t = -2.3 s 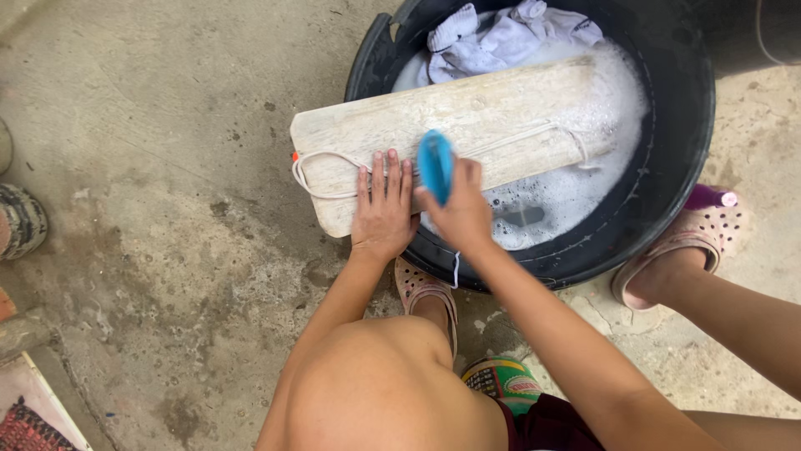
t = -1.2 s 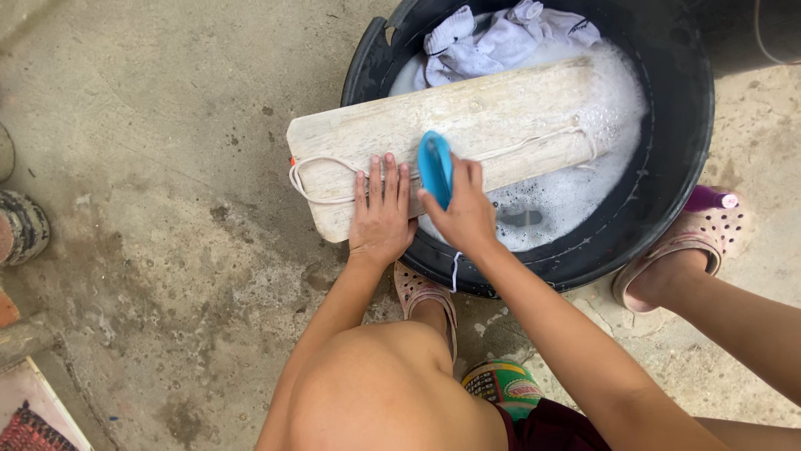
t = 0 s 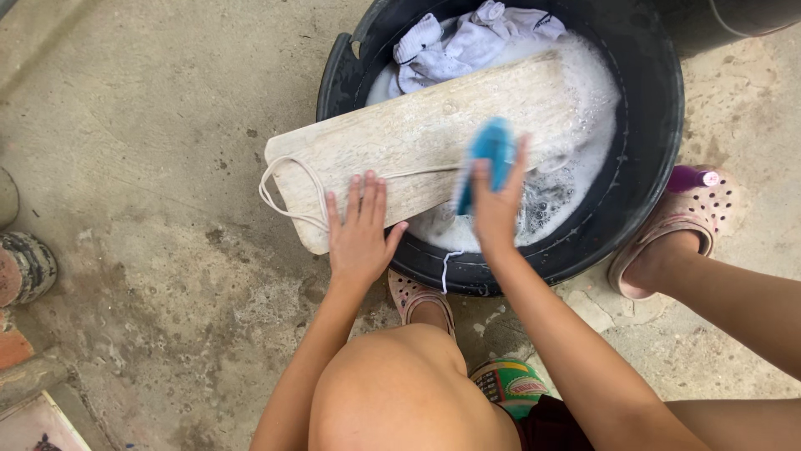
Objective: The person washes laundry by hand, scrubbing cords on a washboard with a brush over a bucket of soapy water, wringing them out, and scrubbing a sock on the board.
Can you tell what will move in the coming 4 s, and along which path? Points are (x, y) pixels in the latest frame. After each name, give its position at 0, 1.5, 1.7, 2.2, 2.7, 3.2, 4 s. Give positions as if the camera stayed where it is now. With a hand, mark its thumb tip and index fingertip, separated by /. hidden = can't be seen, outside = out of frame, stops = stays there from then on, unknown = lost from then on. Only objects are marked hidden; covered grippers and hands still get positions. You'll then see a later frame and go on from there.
blue scrub brush: (486, 163) (452, 148) (553, 117) (556, 127) (462, 146) (428, 153) (486, 226)
white cord: (386, 179) (364, 180) (367, 181) (367, 180) (364, 182) (367, 181) (372, 184)
left hand: (405, 224)/(379, 178) (394, 225)/(353, 182) (394, 224)/(354, 182) (394, 225)/(355, 182) (392, 228)/(352, 183) (391, 227)/(353, 183) (429, 198)/(415, 158)
right hand: (474, 167)/(519, 142) (442, 169)/(462, 151) (532, 127)/(562, 114) (534, 134)/(569, 128) (450, 166)/(471, 135) (416, 174)/(442, 146) (500, 245)/(485, 206)

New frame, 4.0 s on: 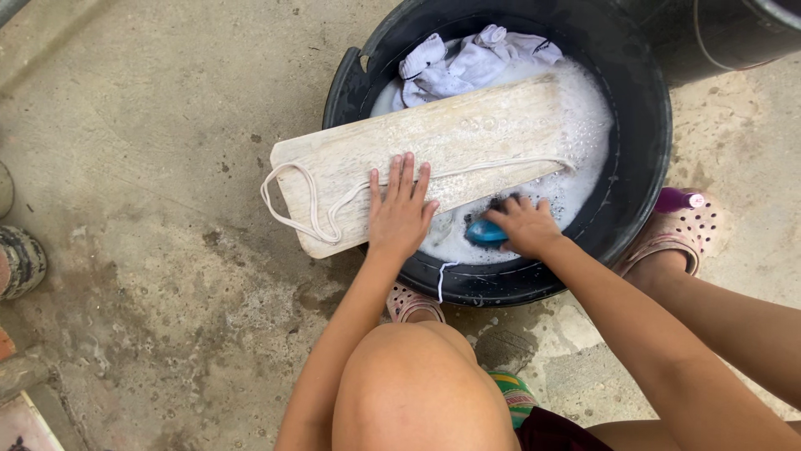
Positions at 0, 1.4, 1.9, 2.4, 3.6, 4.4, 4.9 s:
blue scrub brush: (489, 232) (526, 152) (522, 140) (546, 139) (421, 172) (559, 146) (442, 168)
left hand: (437, 201)/(425, 161) (412, 209)/(400, 172) (412, 210)/(400, 173) (407, 210)/(396, 174) stops
right hand: (503, 251)/(489, 213) (503, 152)/(537, 136) (500, 138)/(544, 123) (527, 139)/(570, 120) (407, 188)/(434, 179) (535, 158)/(578, 161) (427, 185)/(453, 180)

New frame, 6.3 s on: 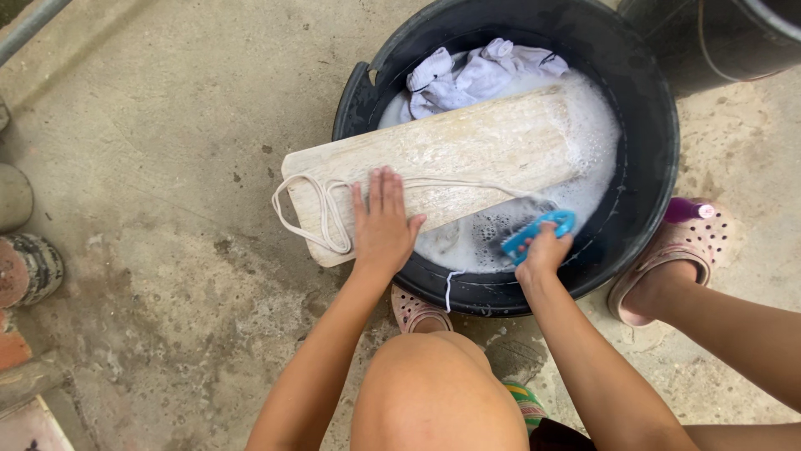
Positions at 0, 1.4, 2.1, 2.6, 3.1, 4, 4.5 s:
blue scrub brush: (538, 234) (563, 165) (577, 155) (524, 234) (412, 172) (509, 165) (425, 177)
white cord: (373, 184) (360, 188) (361, 184) (381, 188) (359, 186) stops
left hand: (424, 210)/(396, 171) (387, 218)/(363, 181) (386, 217)/(362, 180) (455, 202)/(439, 156) (391, 209)/(369, 173) stops
right hand: (539, 223)/(546, 224) (546, 161)/(571, 165) (561, 154)/(588, 153) (515, 218)/(528, 220) (398, 184)/(423, 146) (493, 172)/(520, 150) (412, 190)/(430, 156)

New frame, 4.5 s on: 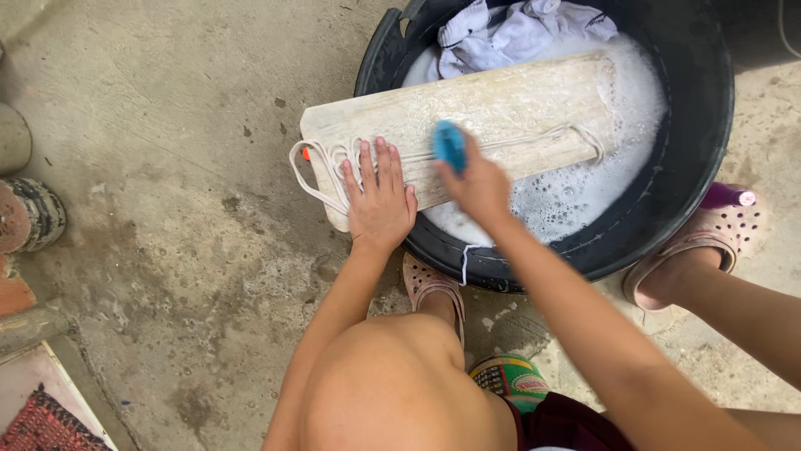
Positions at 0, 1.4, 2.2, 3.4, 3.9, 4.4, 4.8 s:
blue scrub brush: (451, 150) (510, 132) (548, 130) (519, 131) (476, 143) (577, 180) (531, 215)
white cord: (376, 159) (375, 157) (375, 159) (375, 159) (375, 158) (400, 159) (419, 167)
left hand: (410, 187)/(389, 146) (409, 189)/(389, 147) (409, 189)/(388, 147) (408, 191)/(389, 149) (408, 190)/(388, 148) (446, 181)/(432, 135) (539, 178)/(554, 130)
right hand: (436, 164)/(457, 127) (493, 136)/(521, 110) (530, 129)/(559, 110) (500, 133)/(527, 112) (462, 155)/(487, 126) (575, 177)/(604, 177) (539, 201)/(545, 208)

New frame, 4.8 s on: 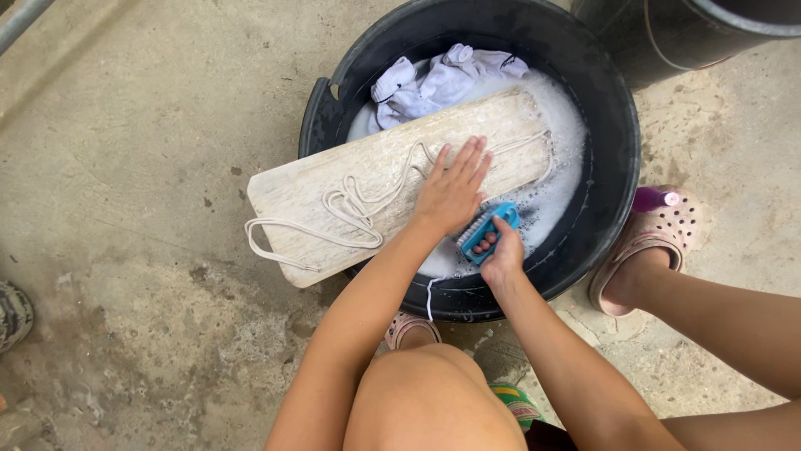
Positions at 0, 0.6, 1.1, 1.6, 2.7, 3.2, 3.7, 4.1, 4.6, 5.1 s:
blue scrub brush: (488, 232) (535, 206) (493, 183) (537, 152) (510, 132) (480, 145) (438, 156) (384, 177) (546, 156) (517, 210)
white cord: (370, 204) (336, 201) (331, 206) (331, 206) (326, 203) (325, 206) (325, 208) (321, 208) (328, 214) (414, 173)
left hand: (483, 198)/(486, 153) (390, 220)/(358, 202) (382, 226)/(377, 191) (375, 222)/(360, 187) (372, 222)/(357, 185) (372, 223)/(357, 186) (372, 225)/(356, 187) (371, 223)/(355, 185) (362, 220)/(365, 199) (411, 169)/(407, 153)
right hand: (493, 218)/(500, 224) (532, 197)/(546, 197) (472, 189)/(502, 175) (519, 157)/(546, 141) (491, 135)/(516, 118) (458, 152)/(487, 130) (423, 167)/(449, 140) (379, 181)/(404, 146) (530, 156)/(562, 135) (485, 174)/(484, 154)

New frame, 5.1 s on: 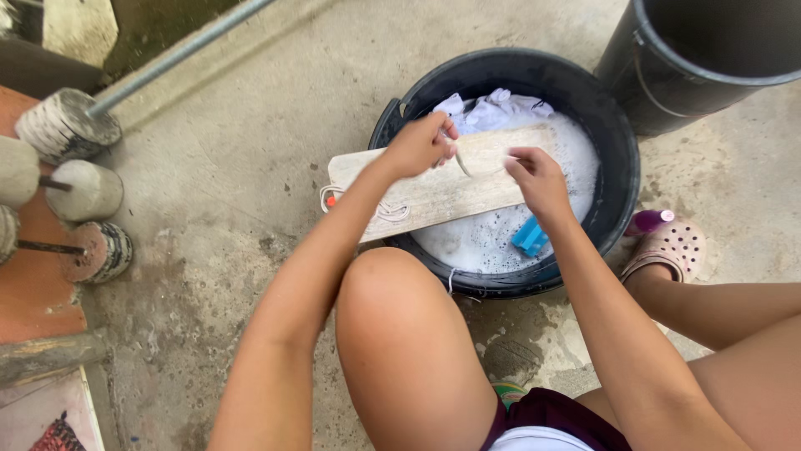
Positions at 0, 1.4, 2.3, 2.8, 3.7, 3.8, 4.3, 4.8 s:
white cord: (456, 153) (478, 128) (431, 140) (472, 125) (438, 162) (439, 162) (435, 163) (446, 165)
left hand: (454, 149)/(453, 138) (504, 99)/(500, 77) (379, 151)/(371, 170) (387, 144)/(378, 163) (344, 186)/(341, 174) (342, 184)/(342, 175) (348, 175)/(357, 176) (372, 183)/(357, 184)
right hand: (508, 165)/(510, 155) (447, 58)/(445, 55) (574, 120)/(585, 127) (647, 52)/(658, 56) (514, 134)/(516, 122) (465, 150)/(462, 144) (372, 182)/(374, 178) (442, 178)/(452, 178)

